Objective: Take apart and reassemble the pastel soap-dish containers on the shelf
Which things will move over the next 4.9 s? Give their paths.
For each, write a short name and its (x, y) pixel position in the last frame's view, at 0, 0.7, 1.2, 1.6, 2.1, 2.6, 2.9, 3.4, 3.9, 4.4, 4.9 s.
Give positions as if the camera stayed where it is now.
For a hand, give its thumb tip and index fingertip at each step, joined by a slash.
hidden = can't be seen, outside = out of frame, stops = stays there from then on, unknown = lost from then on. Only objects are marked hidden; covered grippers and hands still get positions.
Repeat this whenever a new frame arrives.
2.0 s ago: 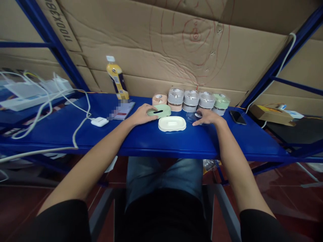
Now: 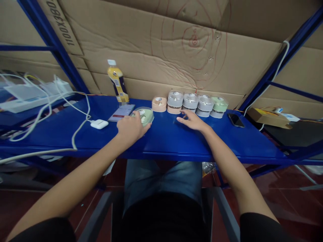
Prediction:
green soap dish: (144, 116) (158, 89) (162, 97) (153, 96) (142, 95) stops
green soap dish: (220, 104) (223, 104) (219, 104) (212, 103) (204, 102) (208, 100) (216, 85) (174, 123) (174, 125) (164, 112) (159, 114)
grey soap dish: (217, 114) (216, 114) (216, 113) (210, 113) (200, 112) (202, 109) stops
grey soap dish: (205, 103) (205, 103) (206, 102) (199, 102) (190, 101) stops
grey soap dish: (203, 113) (203, 113) (203, 112) (196, 112) (188, 111) stops
grey soap dish: (190, 101) (190, 101) (190, 100) (183, 100) (174, 98) stops
grey soap dish: (189, 110) (189, 110) (189, 110) (182, 110) (173, 109) stops
grey soap dish: (175, 99) (175, 99) (176, 99) (168, 98) (158, 97) stops
pink soap dish: (174, 110) (174, 110) (175, 109) (167, 109) (158, 108) stops
pink soap dish: (159, 104) (159, 104) (162, 108) (154, 107) (145, 107) stops
left hand: (152, 124)/(136, 114) (164, 98)/(149, 87) (162, 92)/(154, 93) (151, 95)/(146, 96) (141, 94)/(136, 95) unknown
right hand: (176, 119)/(177, 111) (212, 94)/(209, 95) (229, 99)/(227, 102) unknown

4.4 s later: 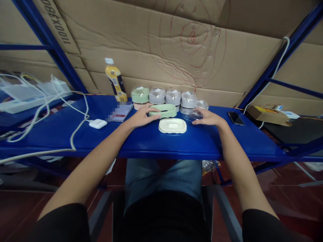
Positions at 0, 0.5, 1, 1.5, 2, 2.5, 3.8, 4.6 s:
green soap dish: (164, 110) (158, 113) (173, 122) (174, 122) (175, 121) (175, 122) (213, 108) (214, 108)
grey soap dish: (202, 106) (202, 106) (202, 106) (202, 106) (202, 106) (202, 106) (202, 106) (205, 121)
left hand: (162, 117)/(161, 114) (157, 118)/(155, 116) (171, 129)/(171, 115) (173, 131)/(169, 109) (173, 134)/(171, 108) (173, 135)/(171, 104) (171, 132)/(170, 115) (172, 133)/(171, 115)
right hand: (192, 124)/(190, 112) (191, 128)/(190, 115) (180, 127)/(176, 109) (174, 129)/(170, 113) (175, 129)/(170, 113) (175, 130)/(171, 114) (214, 101)/(223, 104) (195, 122)/(206, 114)

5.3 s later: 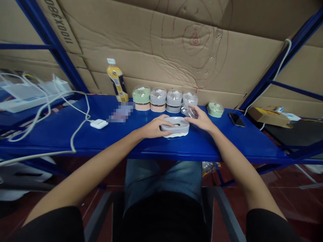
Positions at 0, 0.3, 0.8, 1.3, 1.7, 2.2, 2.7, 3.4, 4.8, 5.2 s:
grey soap dish: (175, 126) (163, 112) (160, 115) (175, 125) (175, 125) (174, 126) (176, 127) hidden (202, 108) (202, 108)
grey soap dish: (190, 99) (190, 99) (190, 99) (190, 99) (190, 99) (190, 99) (190, 99) (190, 99) (172, 124) (172, 125)
left hand: (172, 134)/(174, 128) (161, 120)/(160, 118) (159, 122)/(157, 118) (172, 134)/(173, 119) (172, 138)/(173, 114) (172, 139)/(174, 115) (171, 137)/(171, 115) (170, 130)/(171, 119) (170, 137)/(169, 114) (171, 134)/(172, 117)
right hand: (183, 119)/(186, 106) (187, 118)/(188, 109) (189, 129)/(188, 114) (190, 126)/(186, 106) (179, 135)/(171, 114) (177, 138)/(169, 118) (179, 138)/(175, 118) unknown

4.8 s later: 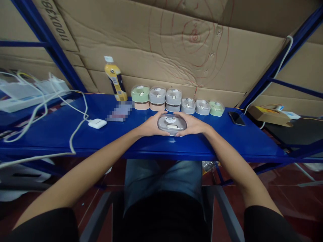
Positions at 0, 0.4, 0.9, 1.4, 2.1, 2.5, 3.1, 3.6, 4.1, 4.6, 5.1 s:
grey soap dish: (172, 124) (172, 124) (162, 111) (164, 112) (172, 123) (173, 123) (202, 93) (218, 102) stops
grey soap dish: (188, 106) (188, 106) (188, 106) (188, 106) (188, 106) (188, 106) (188, 106) (188, 106) (188, 106) (189, 116) (174, 123)
left hand: (170, 136)/(169, 113) (171, 134)/(172, 117) (162, 117)/(160, 115) (163, 119)/(161, 115) (172, 136)/(169, 111) (172, 136)/(168, 112) (169, 126)/(164, 108) (169, 126)/(165, 111) (170, 126)/(166, 112) (171, 129)/(167, 112) (171, 136)/(170, 111)
right hand: (175, 137)/(170, 114) (180, 116)/(181, 104) (187, 119)/(188, 108) (188, 123)/(188, 111) (172, 133)/(167, 115) (174, 135)/(168, 114) (198, 103)/(207, 89) (213, 102)/(226, 100) (185, 111)/(189, 100) (180, 114)/(191, 109) (171, 133)/(170, 113)

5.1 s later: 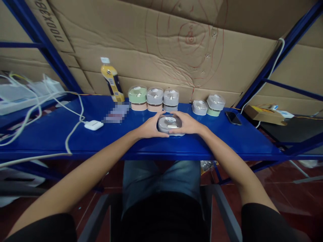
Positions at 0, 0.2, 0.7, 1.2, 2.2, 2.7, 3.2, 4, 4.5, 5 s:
grey soap dish: (170, 124) (171, 125) (162, 112) (157, 114) (170, 124) (170, 124) (170, 125) (185, 116) hidden hidden
left hand: (169, 137)/(167, 112) (169, 135)/(168, 112) (162, 121)/(161, 117) (158, 120)/(155, 118) (169, 134)/(166, 112) (168, 135)/(166, 112) (168, 136)/(166, 112) (166, 127)/(166, 115) stops
right hand: (169, 133)/(167, 113) (176, 122)/(176, 109) (187, 114)/(188, 108) (186, 124)/(186, 113) (170, 133)/(165, 115) (169, 132)/(165, 115) (168, 132)/(166, 116) (183, 123)/(190, 112) (173, 100)/(180, 97) (169, 97)/(179, 92)

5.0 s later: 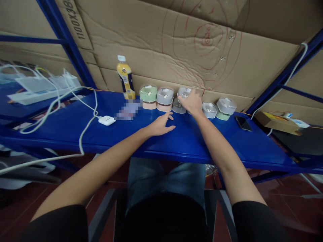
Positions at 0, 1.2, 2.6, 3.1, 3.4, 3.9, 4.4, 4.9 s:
grey soap dish: (185, 95) (182, 126) (182, 124) (181, 124) (181, 126) (204, 96) (210, 102) (212, 103)
left hand: (175, 128)/(175, 115) (178, 133)/(180, 126) (179, 131)/(178, 114) (178, 136)/(177, 111) (178, 137)/(178, 115) (176, 124)/(171, 104) (175, 126)/(173, 109) (161, 115)/(160, 112)
right hand: (179, 97)/(190, 93) (192, 113)/(195, 103) (188, 128)/(183, 111) (178, 132)/(174, 115) (180, 136)/(176, 116) (197, 105)/(207, 94) (201, 98)/(212, 96) (164, 107)/(163, 91)

